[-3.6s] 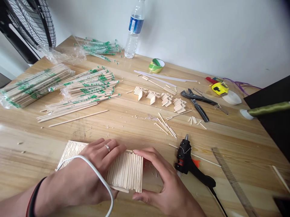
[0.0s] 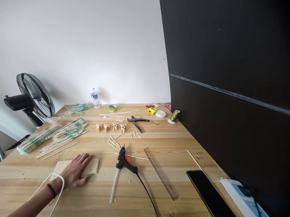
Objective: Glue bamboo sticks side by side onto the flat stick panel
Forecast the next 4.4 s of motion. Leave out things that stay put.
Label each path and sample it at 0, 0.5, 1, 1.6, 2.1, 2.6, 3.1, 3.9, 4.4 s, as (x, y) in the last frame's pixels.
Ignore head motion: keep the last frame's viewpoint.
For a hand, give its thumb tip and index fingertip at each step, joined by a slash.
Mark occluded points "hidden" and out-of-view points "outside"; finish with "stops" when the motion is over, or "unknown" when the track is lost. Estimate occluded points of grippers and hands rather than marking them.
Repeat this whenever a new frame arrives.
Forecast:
flat bamboo stick panel: (75, 168) (75, 168) (75, 168) (75, 168) (74, 152) stops
black hot glue gun: (124, 161) (124, 161) (124, 161) (120, 160) (93, 148) (92, 163) (90, 165) (92, 166) (93, 164)
left hand: (89, 174)/(94, 158) (92, 170)/(97, 153) (94, 170)/(98, 153) (91, 173)/(96, 153) (80, 159)/(85, 141) (78, 151)/(79, 140) stops

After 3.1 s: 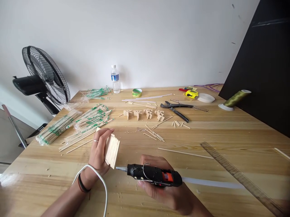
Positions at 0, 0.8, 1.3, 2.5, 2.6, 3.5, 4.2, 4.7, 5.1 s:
black hot glue gun: (153, 175) (152, 175) (155, 171) (161, 165) (162, 165) (144, 155) (139, 167) stops
short bamboo stick: hidden hidden hidden hidden hidden hidden hidden (144, 127) (138, 144)
left hand: (113, 146)/(114, 130) (114, 146)/(116, 131) (114, 147)/(117, 132) (116, 149)/(119, 134) (117, 149)/(119, 134) (116, 151)/(120, 135) (118, 155)/(123, 138) (117, 154)/(123, 137) (117, 153)/(121, 136)
right hand: (139, 180)/(153, 189) (140, 179)/(151, 190) (142, 176)/(157, 185) (146, 165)/(155, 176) (146, 165)/(155, 175) (145, 157)/(144, 158) (148, 135)/(147, 132) (140, 131)/(141, 125) (136, 144)/(137, 138)

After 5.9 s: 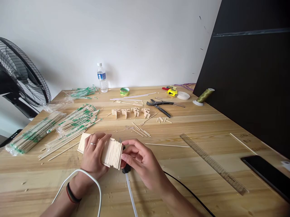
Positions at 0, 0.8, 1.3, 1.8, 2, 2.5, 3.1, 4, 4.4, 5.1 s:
flat bamboo stick panel: (101, 150) (101, 151) (101, 151) (101, 150) (100, 150) (99, 152) (92, 143) (91, 167) (108, 173) (109, 180)
black hot glue gun: (126, 165) (126, 165) (126, 165) (126, 165) (126, 165) (126, 165) (126, 165) (138, 160) (165, 147) (166, 151)
short bamboo stick: (121, 157) (121, 157) (121, 157) (121, 157) (120, 157) (119, 159) (115, 148) (119, 167) (141, 176) (147, 184)
left hand: (110, 151)/(112, 136) (111, 151)/(112, 136) (108, 153)/(111, 136) (109, 154)/(112, 137) (109, 156)/(112, 138) (110, 155)/(112, 139) (101, 149)/(106, 133) (105, 176)/(110, 156) (139, 193)/(130, 167) (139, 203)/(147, 191)
right hand: (120, 154)/(121, 146) (122, 155)/(122, 146) (116, 174)/(117, 142) (116, 171)/(118, 144) (115, 171)/(117, 144) (114, 172)/(116, 145) (119, 160)/(118, 141) (154, 166)/(146, 155) (178, 155)/(177, 147) (146, 190)/(153, 182)

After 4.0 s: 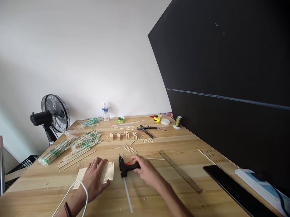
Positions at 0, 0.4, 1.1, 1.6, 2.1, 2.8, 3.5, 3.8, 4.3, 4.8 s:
flat bamboo stick panel: (94, 174) (105, 181) (106, 181) (108, 184) (108, 185) (107, 184) (106, 185) (106, 185) (104, 185) (97, 159)
black hot glue gun: (126, 167) (146, 159) (148, 163) (148, 163) (148, 163) (148, 163) (148, 163) (148, 163) (147, 161) (137, 159)
short bamboo stick: (113, 171) (129, 181) (129, 181) (130, 182) (130, 182) (129, 183) hidden hidden hidden hidden
left hand: (103, 177)/(108, 162) (126, 194)/(121, 173) (123, 192)/(128, 184) (125, 188)/(129, 182) (126, 185)/(128, 185) (124, 188)/(122, 191) (123, 197)/(127, 186) (123, 198)/(126, 172) (121, 200)/(125, 173) (103, 167)/(110, 149)
right hand: (137, 171)/(131, 162) (154, 164)/(153, 157) (130, 189)/(134, 179) (133, 190)/(129, 177) (133, 184)/(133, 181) (132, 187)/(132, 182) (145, 176)/(146, 176) (156, 164)/(159, 167) (151, 167)/(149, 160) unknown

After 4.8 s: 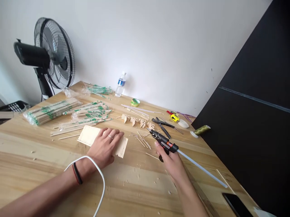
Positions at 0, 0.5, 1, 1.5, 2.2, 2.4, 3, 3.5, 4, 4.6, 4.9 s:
black hot glue gun: (158, 160) (152, 157) (144, 167) (144, 165) (142, 166) (142, 165) (143, 164) (149, 160) (149, 161) (150, 160) (151, 159)
left hand: (109, 153)/(123, 134) (115, 147)/(119, 127) (113, 142)/(116, 126) (114, 140)/(115, 126) (113, 141)/(116, 126) (114, 142)/(117, 127) (114, 144)/(118, 129) (114, 144)/(119, 130) (113, 146)/(119, 131) stops

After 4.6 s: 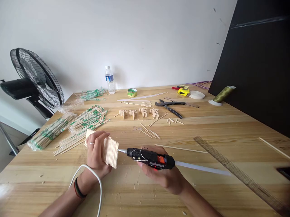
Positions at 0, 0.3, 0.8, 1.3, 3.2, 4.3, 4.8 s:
flat bamboo stick panel: (104, 149) (104, 149) (105, 149) (103, 154) (104, 167) (98, 173) (97, 178)
black hot glue gun: (150, 159) (151, 157) (151, 155) (132, 163) (147, 145) stops
short bamboo stick: hidden hidden hidden hidden (144, 125) (135, 169) (133, 170)
left hand: (111, 152)/(111, 135) (110, 152)/(111, 135) (111, 152)/(111, 135) (112, 154)/(113, 138) (128, 178)/(126, 159) (126, 176)/(124, 161) (127, 181)/(124, 167)
right hand: (138, 162)/(148, 170) (138, 160)/(147, 168) (139, 158)/(147, 166) (140, 169)/(134, 164) (140, 127)/(142, 122) (140, 177)/(136, 172) (139, 180)/(133, 172)

